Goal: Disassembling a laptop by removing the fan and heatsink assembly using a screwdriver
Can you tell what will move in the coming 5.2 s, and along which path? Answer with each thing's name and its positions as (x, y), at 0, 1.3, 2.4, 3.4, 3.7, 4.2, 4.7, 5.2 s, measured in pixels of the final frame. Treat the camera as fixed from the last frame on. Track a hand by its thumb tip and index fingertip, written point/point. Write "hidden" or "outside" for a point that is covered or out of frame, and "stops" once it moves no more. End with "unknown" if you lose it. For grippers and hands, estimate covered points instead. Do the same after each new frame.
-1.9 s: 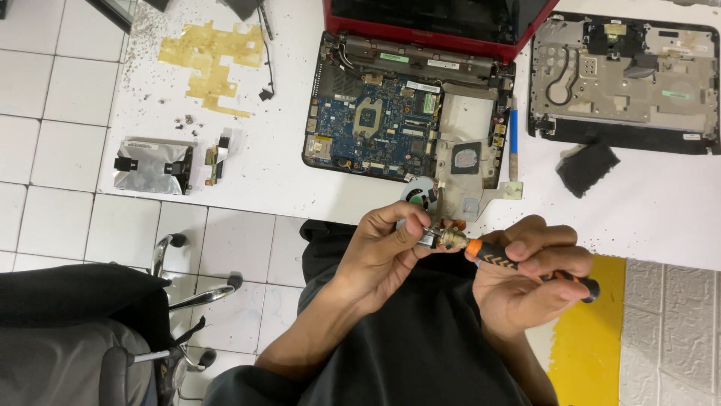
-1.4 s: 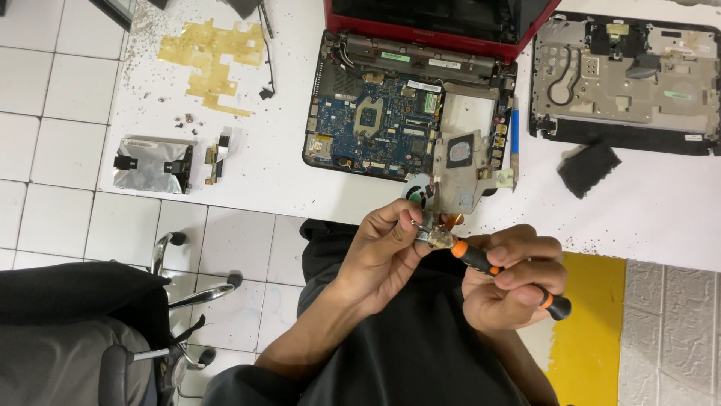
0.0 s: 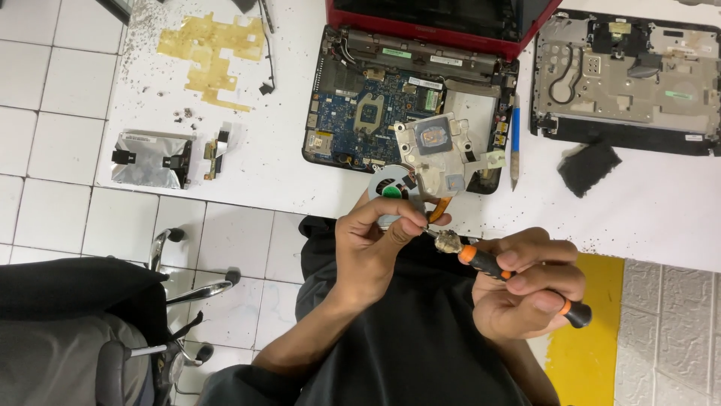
laptop fan and heatsink assembly: (421, 177) (424, 180) (425, 182) (424, 182) (426, 182) (427, 181) (431, 186) (435, 192)
orange and black screwdriver: (510, 276) (548, 247) (483, 268) (480, 268) (482, 265) (486, 264) (526, 272) (538, 251)
left hand: (416, 216)/(422, 219) (414, 216)/(414, 189) (414, 224)/(423, 201) (414, 221)/(422, 201) (415, 221)/(424, 201) (414, 222)/(421, 200) (405, 218)/(427, 216) (426, 232)/(434, 225)
right hand: (556, 296)/(522, 281) (547, 253)/(561, 246) (466, 267)/(478, 260) (465, 270)/(477, 260) (467, 265)/(478, 254) (472, 263)/(483, 253) (522, 273)/(533, 281) (551, 260)/(556, 250)

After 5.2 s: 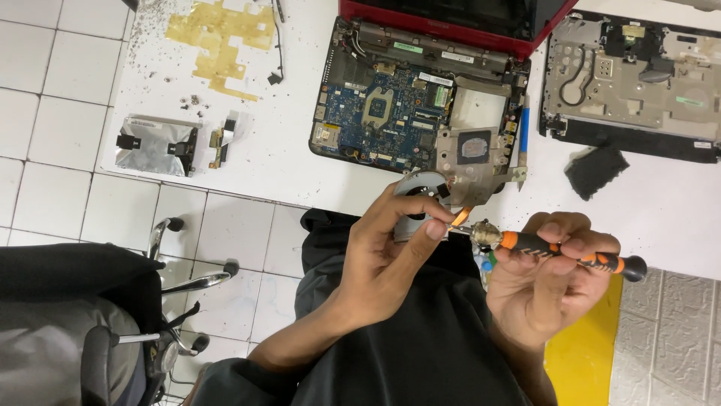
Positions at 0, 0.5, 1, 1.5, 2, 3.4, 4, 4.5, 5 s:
laptop fan and heatsink assembly: (449, 185) (447, 182) (445, 185) (443, 184) (442, 185) (435, 193) (433, 190) (419, 183) (427, 186)
orange and black screwdriver: (550, 249) (546, 242) (519, 227) (505, 220) (530, 254) (531, 264) (528, 263) (527, 254) (482, 238)
left hand: (439, 225)/(446, 219) (437, 218)/(443, 212) (437, 229)/(440, 226) (435, 227)/(437, 220) (429, 228)/(430, 225) (428, 247)/(428, 239) (428, 242)/(432, 230) (400, 210)/(409, 204) (395, 205)/(404, 178)
right hand: (563, 259)/(569, 248) (559, 243)/(562, 236) (551, 226)/(532, 214) (538, 218)/(515, 209) (546, 262)/(551, 253) (528, 271)/(540, 261) (519, 267)/(533, 257) (532, 262)/(545, 249) (466, 236)/(458, 232)

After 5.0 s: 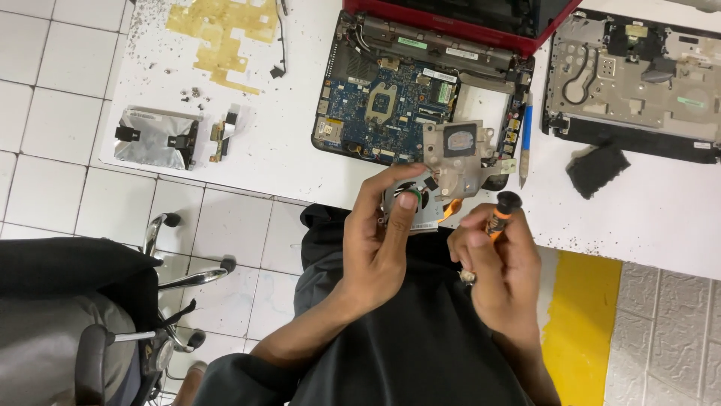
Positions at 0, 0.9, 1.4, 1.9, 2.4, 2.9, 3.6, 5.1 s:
laptop fan and heatsink assembly: (438, 179) (460, 182) (462, 185) (464, 189) (452, 174) (457, 158) (484, 186) (465, 174)
orange and black screwdriver: (491, 233) (508, 232) (522, 236) (514, 255) (543, 253) (579, 247) (567, 256) (545, 239)
left hand: (406, 199)/(415, 172) (435, 216)/(425, 153) (431, 211)/(434, 175) (421, 207)/(439, 196) (431, 202)/(462, 198) (458, 218)/(471, 199) (473, 239)/(495, 230) (455, 216)/(465, 220)
right hand: (476, 231)/(467, 227) (456, 218)/(463, 213) (494, 219)/(477, 217) (492, 241)/(466, 217) (543, 243)/(500, 216) (596, 256)/(570, 225) (568, 259)/(538, 231) (550, 237)/(521, 221)

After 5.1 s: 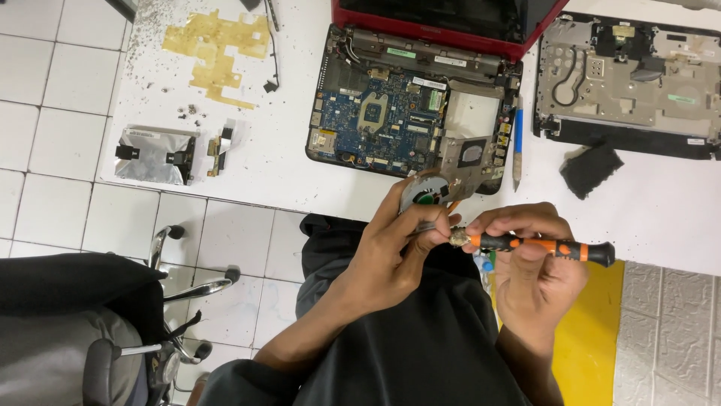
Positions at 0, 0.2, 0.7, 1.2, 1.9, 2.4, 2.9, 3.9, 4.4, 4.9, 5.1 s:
laptop fan and heatsink assembly: (447, 183) (447, 183) (448, 187) (436, 176) (439, 180) (436, 180) (429, 175) (411, 166) (438, 194) (447, 203) (447, 203)
left hand: (439, 224)/(449, 228) (432, 223)/(440, 232) (448, 234)/(456, 222) (434, 227)/(439, 222) (419, 219)/(427, 227) (421, 218)/(430, 226) (419, 215)/(433, 217) (411, 213)/(422, 208) (430, 224)/(410, 220) (439, 232)/(421, 219) (438, 232)/(422, 219)
right hand: (530, 242)/(504, 227) (525, 248)/(498, 228) (539, 235)/(521, 225) (519, 243)/(497, 226) (547, 253)/(528, 230) (545, 253)/(527, 230) (535, 243)/(517, 224) (536, 256)/(516, 224) (554, 255)/(530, 222) (545, 255)/(525, 222) (537, 256)/(517, 223)

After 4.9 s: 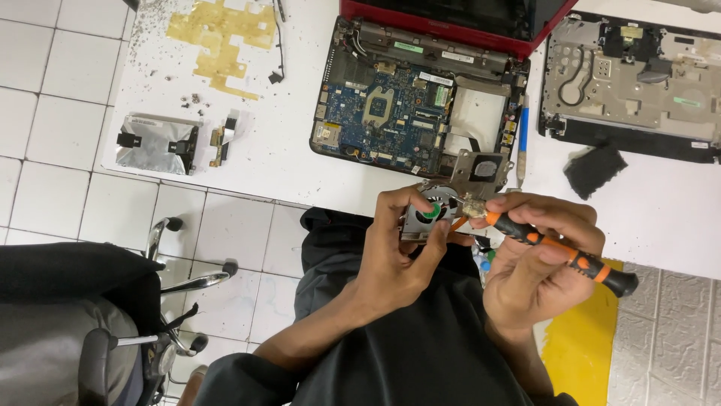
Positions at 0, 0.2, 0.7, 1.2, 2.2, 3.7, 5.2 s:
laptop fan and heatsink assembly: (456, 195) (456, 195) (455, 196) (454, 194) (455, 197) (421, 168) (391, 158)
orange and black screwdriver: (545, 242) (541, 244) (550, 247) (568, 250) (538, 254) (500, 221) (449, 220)
left hand: (448, 225)/(429, 212) (447, 225)/(431, 212) (440, 222)/(444, 210) (431, 211)/(439, 171) (431, 216)/(439, 183) (406, 206)/(409, 169) (382, 193)/(390, 167)
right hand: (558, 247)/(536, 215) (550, 249)/(529, 216) (573, 255)/(549, 225) (592, 260)/(572, 234) (543, 262)/(529, 227) (516, 230)/(532, 221) (435, 226)/(452, 196)

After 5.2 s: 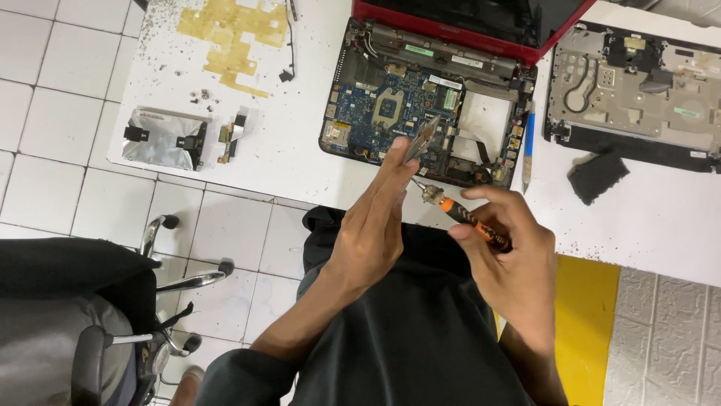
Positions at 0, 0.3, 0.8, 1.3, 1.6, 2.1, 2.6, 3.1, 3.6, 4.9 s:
laptop fan and heatsink assembly: (411, 156) (413, 155) (431, 158) (447, 159) (450, 158) (453, 160) (449, 167) (451, 168) (456, 170) (478, 182)
orange and black screwdriver: (465, 219) (465, 219) (468, 223) (475, 229) (471, 229) (478, 229) (470, 229) (462, 231) (463, 231) (477, 238)
left hand: (400, 191)/(412, 163) (400, 190)/(412, 163) (412, 194)/(430, 167) (426, 199)/(446, 171) (415, 191)/(451, 169) (427, 196)/(453, 173) (423, 202)/(450, 181) (416, 200)/(454, 180) (418, 201)/(459, 181) (450, 220)/(482, 199)
right hand: (451, 224)/(468, 195) (452, 221)/(460, 206) (474, 213)/(465, 229) (448, 237)/(480, 214) (451, 227)/(460, 206) (457, 229)/(476, 220) (477, 213)/(461, 230) (452, 230)/(458, 225) (463, 225)/(452, 241) (466, 237)/(447, 243)

